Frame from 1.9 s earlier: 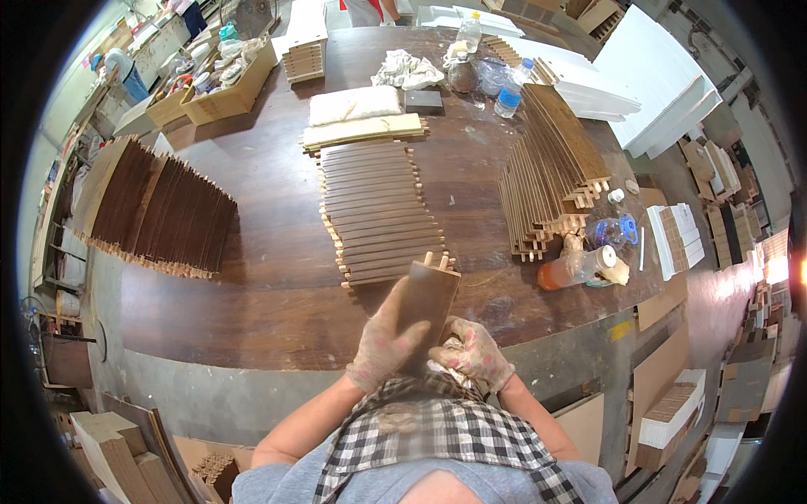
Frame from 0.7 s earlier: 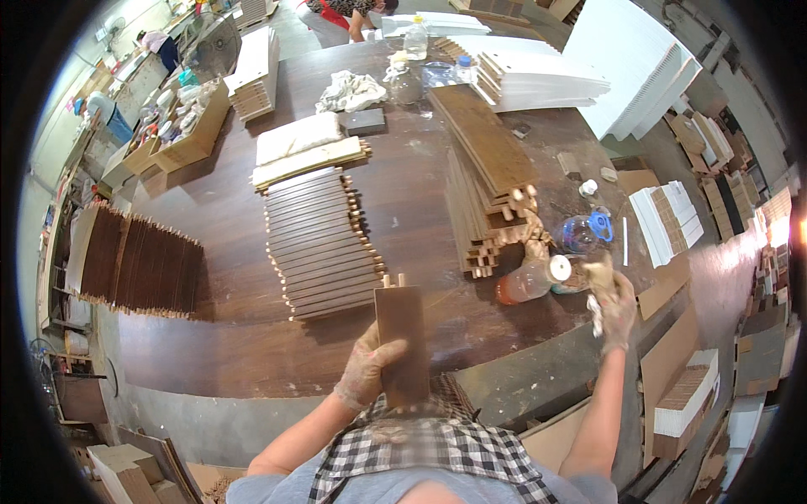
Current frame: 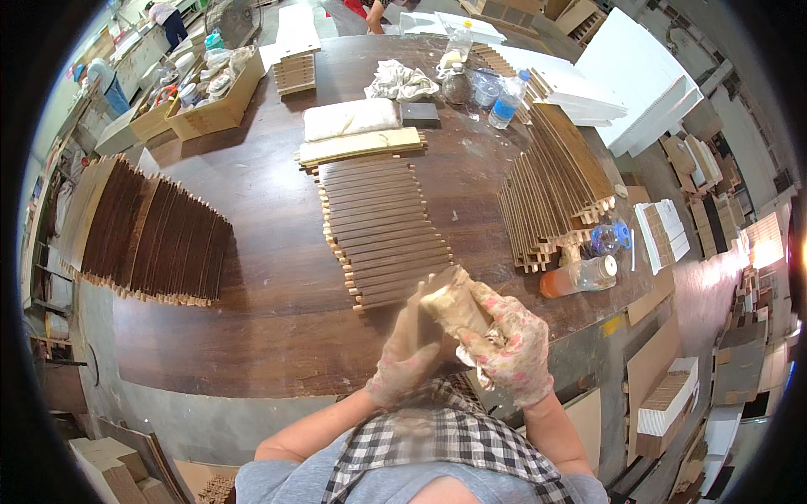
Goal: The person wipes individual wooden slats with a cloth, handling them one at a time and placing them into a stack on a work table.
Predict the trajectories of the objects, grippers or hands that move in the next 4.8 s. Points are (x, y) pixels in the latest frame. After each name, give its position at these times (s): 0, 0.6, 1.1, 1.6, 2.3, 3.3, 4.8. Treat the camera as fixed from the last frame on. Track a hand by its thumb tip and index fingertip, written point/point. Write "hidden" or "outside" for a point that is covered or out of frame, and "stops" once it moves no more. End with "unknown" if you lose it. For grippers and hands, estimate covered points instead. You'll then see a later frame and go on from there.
brown wooden slat with dowels: (431, 330) (417, 324) (420, 321) (427, 323) (344, 308) (362, 350) (323, 305)
crumpled white cloth: (477, 359) (479, 341) (481, 318) (461, 261) (456, 347) (449, 343) (441, 343)
yellowish sanding block with brown sandpaper: (454, 304) (460, 279) (482, 250) (481, 223) (452, 296) (407, 303) (387, 337)
left hand: (439, 344)/(424, 293) (428, 335)/(426, 291) (425, 326)/(436, 294) (432, 331)/(441, 295) (360, 287)/(379, 286) (329, 337)/(373, 315) (292, 281)/(328, 265)
right hand: (465, 337)/(478, 290) (468, 310)/(484, 271) (475, 299)/(503, 244) (460, 243)/(485, 206) (456, 331)/(465, 272) (426, 334)/(433, 277) (422, 344)/(404, 318)

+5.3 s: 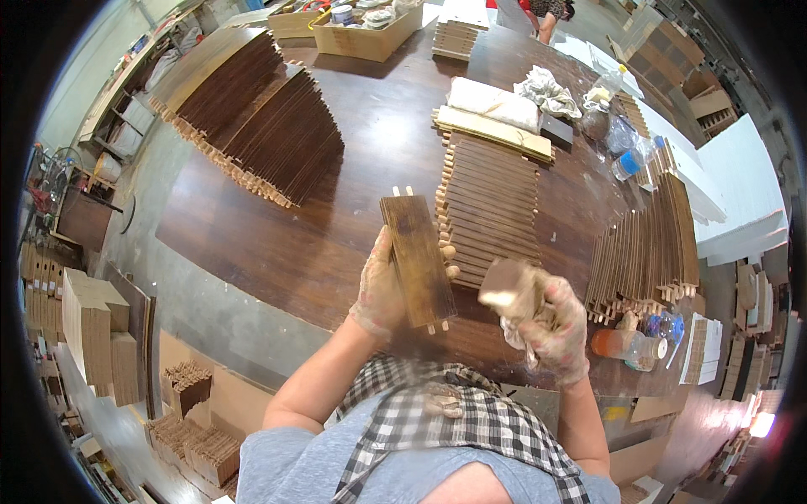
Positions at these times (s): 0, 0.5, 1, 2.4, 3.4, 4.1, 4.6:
brown wooden slat with dowels: (419, 260) (441, 244) (450, 298) (251, 99) stops
brown wooden slat with dowels: (474, 285) (474, 285) hidden (479, 321) (484, 315) (506, 318) (502, 296)
crumpled white cloth: (518, 336) (406, 360) (505, 201) (558, 366) (544, 361) (527, 296) (586, 293)
yellowish sanding block with brown sandpaper: (509, 289) (397, 316) (530, 156) (592, 326) (534, 295) (541, 235) (621, 259)
left hand: (388, 226)/(436, 227) (426, 232)/(466, 243) (436, 279)/(462, 272) (470, 343)/(485, 301) (466, 340)/(487, 303) (485, 351)/(498, 315) (479, 313)/(483, 281)
right hand: (511, 319)/(528, 271) (418, 336)/(428, 276) (513, 185)/(553, 153) (580, 342)/(596, 325) (534, 318)/(549, 286) (531, 256)/(581, 225) (595, 271)/(627, 250)

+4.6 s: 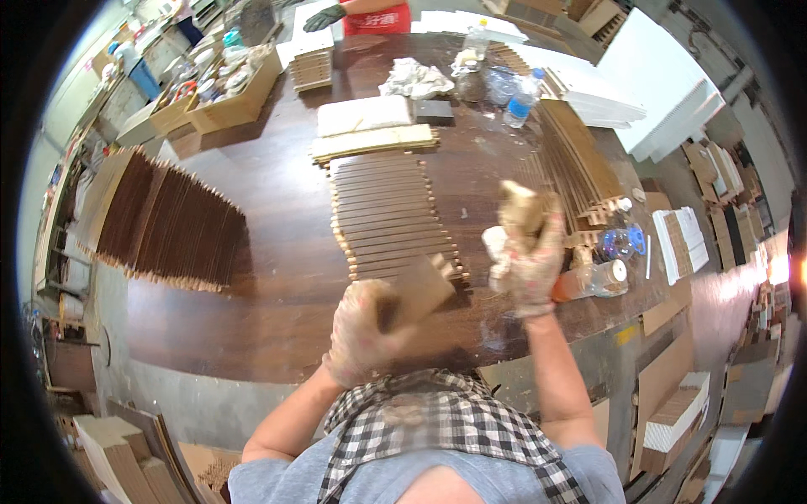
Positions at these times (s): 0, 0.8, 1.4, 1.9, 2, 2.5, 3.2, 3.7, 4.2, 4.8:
brown wooden slat with dowels: (406, 300) (344, 285) (372, 299) (387, 308) (390, 307) (393, 311) (381, 266) (350, 300) (341, 292) (346, 289)
crumpled white cloth: (499, 258) (478, 358) (460, 320) (433, 315) (434, 314) (417, 299) (384, 310) (453, 334) (456, 325) (464, 354)
yellowish sanding block with brown sandpaper: (522, 209) (437, 319) (437, 259) (408, 253) (410, 251) (417, 240) (326, 323) (440, 283) (382, 350) (426, 313)
left hand: (404, 320)/(393, 291) (320, 266)/(356, 256) (347, 282)/(390, 273) (368, 301)/(393, 275) (372, 302)/(395, 275) (371, 286)/(415, 287) (351, 258)/(391, 253) (336, 270)/(342, 263) (328, 268)/(322, 244) (304, 266)/(349, 245)
right hand: (497, 234)/(526, 196) (453, 345)/(448, 303) (449, 296)/(453, 249) (422, 283)/(434, 231) (425, 282)/(440, 233) (411, 282)/(434, 221) (345, 351)/(342, 297) (447, 321)/(460, 262) (416, 365)/(398, 339) (446, 342)/(448, 286)

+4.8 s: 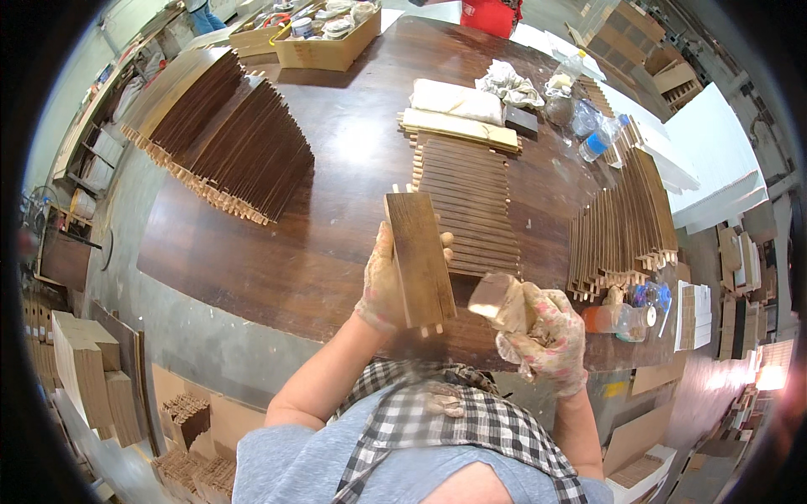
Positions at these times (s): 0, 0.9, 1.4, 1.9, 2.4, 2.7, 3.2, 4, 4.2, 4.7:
brown wooden slat with dowels: (420, 258) (445, 270) (422, 268) (369, 282) (320, 205) (218, 114) stops
brown wooden slat with dowels: (473, 272) (473, 272) (473, 272) (473, 272) (473, 272) (473, 272) (473, 272) (479, 300) (475, 310) (474, 306)
crumpled white cloth: (523, 350) (495, 265) (507, 256) (511, 301) (510, 308) (500, 312) (537, 319) (543, 361) (546, 367) (520, 375)
yellowish sanding block with brown sandpaper: (499, 302) (521, 207) (520, 200) (519, 244) (519, 254) (502, 258) (556, 266) (567, 321) (559, 326) (514, 324)
left hand: (383, 223)/(434, 217) (421, 231)/(465, 233) (395, 233)/(435, 232) (389, 297)/(353, 255) (330, 235)/(313, 184) (227, 132)/(228, 100) (418, 288)/(445, 262) (463, 322)/(475, 287) (458, 331)/(467, 288) (450, 335)/(457, 283)
right hand: (507, 335)/(529, 282) (504, 239)/(548, 187) (512, 223)/(543, 183) (518, 269)/(526, 236) (519, 278)/(526, 241) (503, 286)/(512, 243) (551, 284)/(565, 263) (558, 335)/(578, 315) (555, 342)/(572, 319) (514, 352)/(535, 317)

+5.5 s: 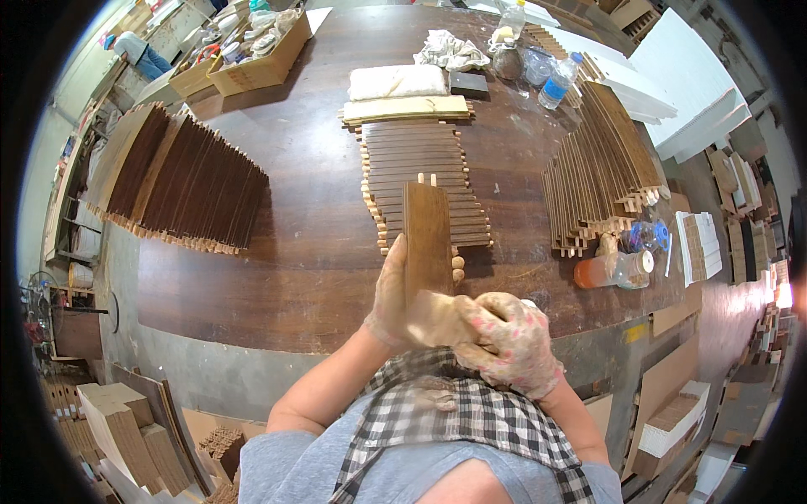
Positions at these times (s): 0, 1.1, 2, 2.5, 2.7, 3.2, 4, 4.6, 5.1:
brown wooden slat with dowels: (427, 249) (464, 276) (445, 204) (446, 276) (464, 308) (432, 264) (402, 240) (426, 267) (428, 258)
crumpled white cloth: (504, 330) (501, 175) (415, 283) (531, 251) (531, 258) (530, 285) (523, 337) (472, 289) (499, 271)
yellowish sanding block with brown sandpaper: (436, 319) (518, 130) (382, 226) (564, 179) (558, 193) (554, 217) (480, 297) (457, 218) (492, 208)
left hand: (405, 231)/(446, 241) (440, 249)/(477, 262) (415, 206)/(451, 204) (434, 256)/(468, 263) (445, 312)/(466, 277) (436, 270)/(443, 244) (366, 227)/(427, 223) (430, 276)/(427, 228) (390, 245)/(445, 252)
right hand: (460, 353)/(463, 302) (502, 158)/(540, 116) (396, 265)/(420, 192) (558, 213)/(564, 183) (557, 222)/(564, 196) (551, 246)/(560, 213) (497, 321)/(497, 284) (464, 252)/(483, 198) (496, 242)/(522, 192)

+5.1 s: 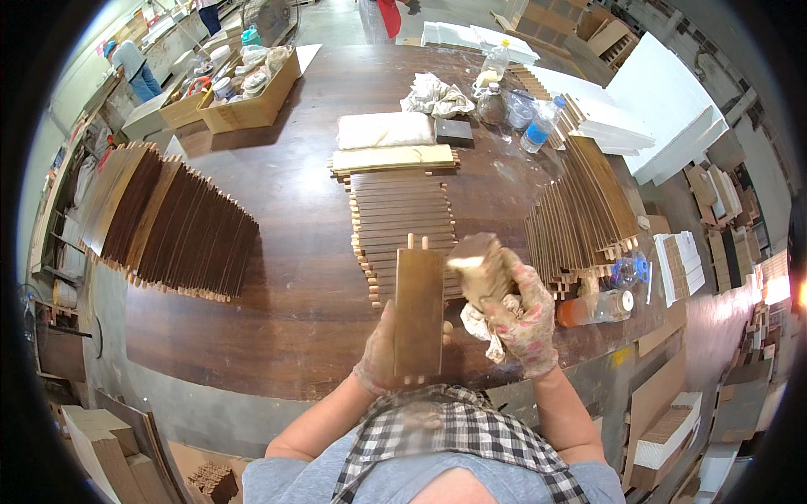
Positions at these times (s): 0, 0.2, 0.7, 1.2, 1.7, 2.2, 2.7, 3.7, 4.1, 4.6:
brown wooden slat with dowels: (419, 312) (432, 319) (423, 332) (382, 297) (404, 344) (326, 344) (192, 228) (142, 202) (147, 206) (147, 206)
brown wooden slat with dowels: (424, 297) (424, 297) (424, 297) (424, 297) (424, 297) (424, 297) (424, 297) (424, 297) (424, 297) (427, 322)
crumpled white cloth: (487, 325) (434, 346) (440, 271) (422, 356) (441, 235) (475, 314) (463, 332) (490, 331) (509, 334) (523, 363)
yellowish sanding block with brown sandpaper: (480, 267) (422, 298) (443, 206) (444, 287) (455, 175) (482, 256) (460, 269) (497, 271) (521, 276) (543, 311)
left hand: (381, 299)/(434, 303) (434, 342)/(444, 312) (396, 310)/(437, 318) (359, 286)/(403, 274) (372, 324)/(411, 321) (349, 360)/(317, 322) (212, 244)/(182, 201) (178, 181)/(184, 135) (284, 246)/(289, 216) (421, 357)/(429, 324)
right hand: (484, 299)/(508, 251) (422, 322)/(455, 271) (431, 243)/(489, 185) (419, 348)/(432, 268) (442, 198)/(475, 153) (480, 278)/(501, 235) (466, 295)/(479, 245) (495, 299)/(512, 259) (519, 299)/(522, 274) (542, 324)/(546, 306)

